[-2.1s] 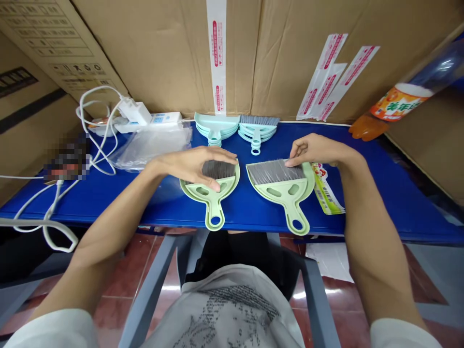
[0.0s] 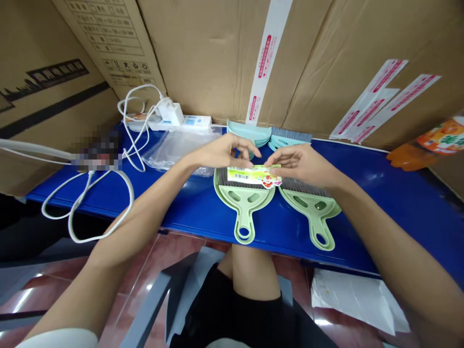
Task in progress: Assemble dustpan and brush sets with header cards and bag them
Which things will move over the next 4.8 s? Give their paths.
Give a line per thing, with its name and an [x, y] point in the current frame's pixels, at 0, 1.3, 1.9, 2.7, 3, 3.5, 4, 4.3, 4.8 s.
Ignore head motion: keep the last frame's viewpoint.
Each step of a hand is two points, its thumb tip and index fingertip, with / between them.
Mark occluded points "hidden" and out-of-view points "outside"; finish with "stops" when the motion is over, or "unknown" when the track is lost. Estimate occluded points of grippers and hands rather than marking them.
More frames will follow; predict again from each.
yellow-green header card: [252, 176] [245, 181] stops
yellow-green header card: [363, 218] [363, 218] [363, 218] [369, 158] [320, 177] [306, 184] stops
left hand: [255, 170]/[261, 160] [249, 181]/[246, 175] [248, 142]/[230, 152] [246, 144]/[230, 156] [246, 143]/[230, 156] [252, 147]/[233, 158] stops
right hand: [263, 172]/[265, 169] [280, 163]/[277, 167] [347, 186]/[342, 177] [381, 158]/[385, 142] [326, 174]/[324, 168] [314, 185]/[316, 180] [315, 188]/[311, 181] [313, 189]/[307, 182] [309, 181]/[304, 176]

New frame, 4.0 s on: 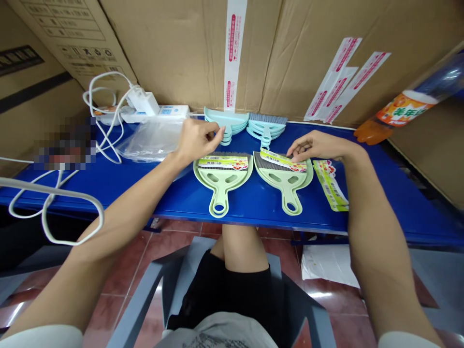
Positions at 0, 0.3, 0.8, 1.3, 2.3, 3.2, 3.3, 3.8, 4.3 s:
left hand: [227, 129]/[211, 142] [228, 129]/[212, 142] [227, 129]/[212, 142] [226, 129]/[212, 143] [225, 130]/[212, 144] [188, 98]/[173, 115] [185, 98]/[170, 115] [211, 124]/[201, 134] [214, 125]/[203, 135]
right hand: [289, 163]/[287, 159] [288, 164]/[284, 160] [284, 157]/[281, 155] [281, 155]/[280, 153] [327, 163]/[321, 164] [322, 170]/[320, 164] [320, 169]/[319, 162] [308, 144]/[305, 142] [280, 148]/[280, 150]

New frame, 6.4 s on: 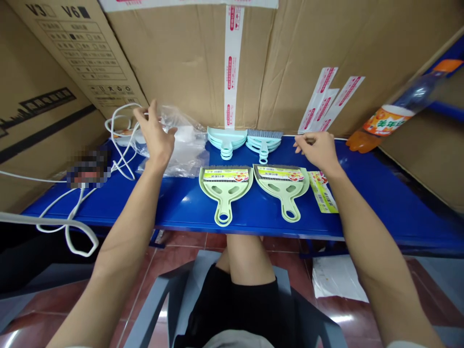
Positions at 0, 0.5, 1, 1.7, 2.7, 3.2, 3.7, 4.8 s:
clear plastic bag: [178, 135] [177, 136] [173, 107] [243, 139] [266, 140] [249, 165] [250, 175] [248, 170]
left hand: [181, 117]/[158, 101] [175, 126]/[162, 113] [159, 112]/[178, 105] [256, 178]/[264, 179] [173, 151]/[165, 143] [220, 132]/[229, 141] [232, 145]/[231, 146] [225, 135]/[228, 130]
right hand: [292, 136]/[293, 147] [293, 138]/[293, 149] [290, 137]/[292, 149] [266, 151]/[259, 145] [280, 145]/[282, 124] [270, 156]/[269, 125] [265, 162]/[257, 147] [264, 154]/[261, 136]

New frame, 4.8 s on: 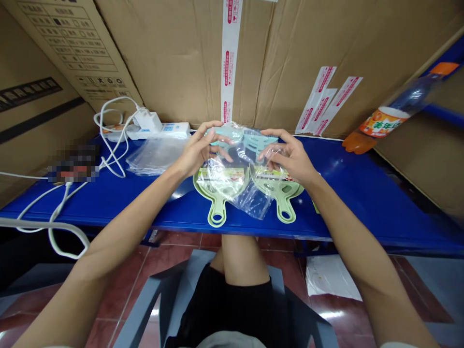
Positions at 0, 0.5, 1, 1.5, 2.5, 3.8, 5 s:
green dustpan and brush set: [278, 186] [278, 186] [278, 184] [277, 192] [273, 204] [295, 245] [251, 124]
yellow-green header card: [274, 173] [274, 173] [276, 174] [280, 184] [284, 201] [312, 244] [267, 116]
clear plastic bag: [243, 169] [228, 115] [232, 130] [230, 129] [228, 134] [240, 149] [227, 134]
left hand: [220, 132]/[225, 127] [203, 124]/[192, 102] [210, 137]/[205, 111] [209, 136]/[201, 109] [209, 136]/[202, 112] [218, 147]/[220, 117] [215, 132]/[210, 114]
right hand: [260, 153]/[258, 134] [276, 134]/[271, 131] [275, 168]/[274, 165] [275, 175]/[275, 173] [302, 235]/[301, 232] [307, 249]/[310, 241] [271, 127]/[272, 128]

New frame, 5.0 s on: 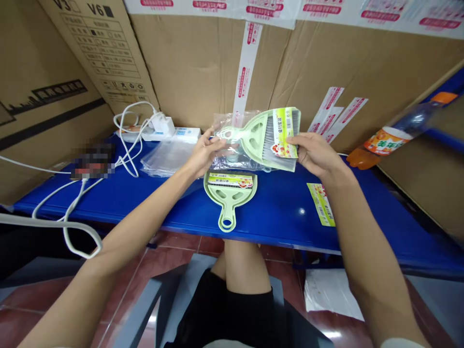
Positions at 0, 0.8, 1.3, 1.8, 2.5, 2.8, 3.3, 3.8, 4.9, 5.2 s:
green dustpan and brush set: [267, 138] [263, 145] [258, 148] [259, 155] [259, 157] [258, 158] [257, 151] [257, 147] [253, 152] [253, 156]
yellow-green header card: [283, 132] [277, 147] [270, 151] [271, 153] [267, 158] [268, 159] [265, 150] [265, 149] [263, 157] [263, 161]
clear plastic bag: [239, 143] [246, 144] [248, 148] [250, 155] [251, 157] [251, 157] [252, 151] [258, 147] [259, 154] [258, 158]
left hand: [229, 141]/[225, 124] [226, 139]/[226, 136] [222, 140]/[220, 141] [224, 145]/[224, 146] [225, 145]/[226, 146] [226, 144]/[227, 145] [222, 143]/[221, 142] [220, 138]/[221, 140] [216, 136]/[218, 138] [220, 136]/[223, 138]
right hand: [283, 141]/[283, 141] [274, 151]/[273, 139] [268, 156]/[265, 142] [268, 155]/[265, 146] [267, 162]/[264, 143] [267, 164]/[262, 144] [279, 148]/[275, 148] [283, 153]/[279, 148] [270, 159]/[271, 148] [270, 154]/[272, 145]

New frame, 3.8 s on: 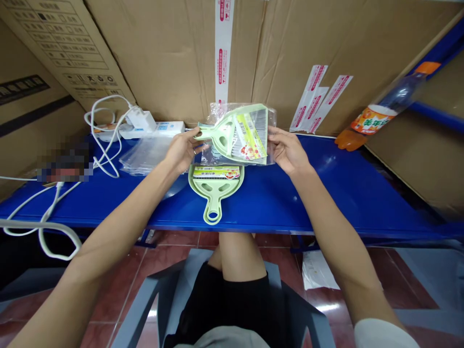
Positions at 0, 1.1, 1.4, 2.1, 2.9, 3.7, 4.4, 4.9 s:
green dustpan and brush set: [240, 134] [236, 140] [237, 144] [235, 139] [237, 141] [237, 143] [243, 145] [313, 132]
yellow-green header card: [249, 136] [248, 145] [248, 149] [250, 140] [243, 143] [242, 145] [250, 147] [324, 131]
clear plastic bag: [241, 134] [243, 142] [243, 146] [243, 141] [243, 143] [247, 145] [248, 147] [327, 133]
left hand: [201, 128]/[202, 130] [197, 127]/[199, 128] [201, 127]/[204, 128] [197, 127]/[200, 128] [199, 128]/[203, 129] [199, 127]/[202, 127] [207, 133]/[208, 132] [210, 130]/[218, 130]
right hand: [266, 138]/[263, 133] [253, 146]/[255, 134] [253, 141]/[256, 131] [256, 134]/[253, 126] [250, 142]/[246, 132] [270, 121]/[255, 132] [256, 138]/[263, 136] [331, 127]/[326, 130]

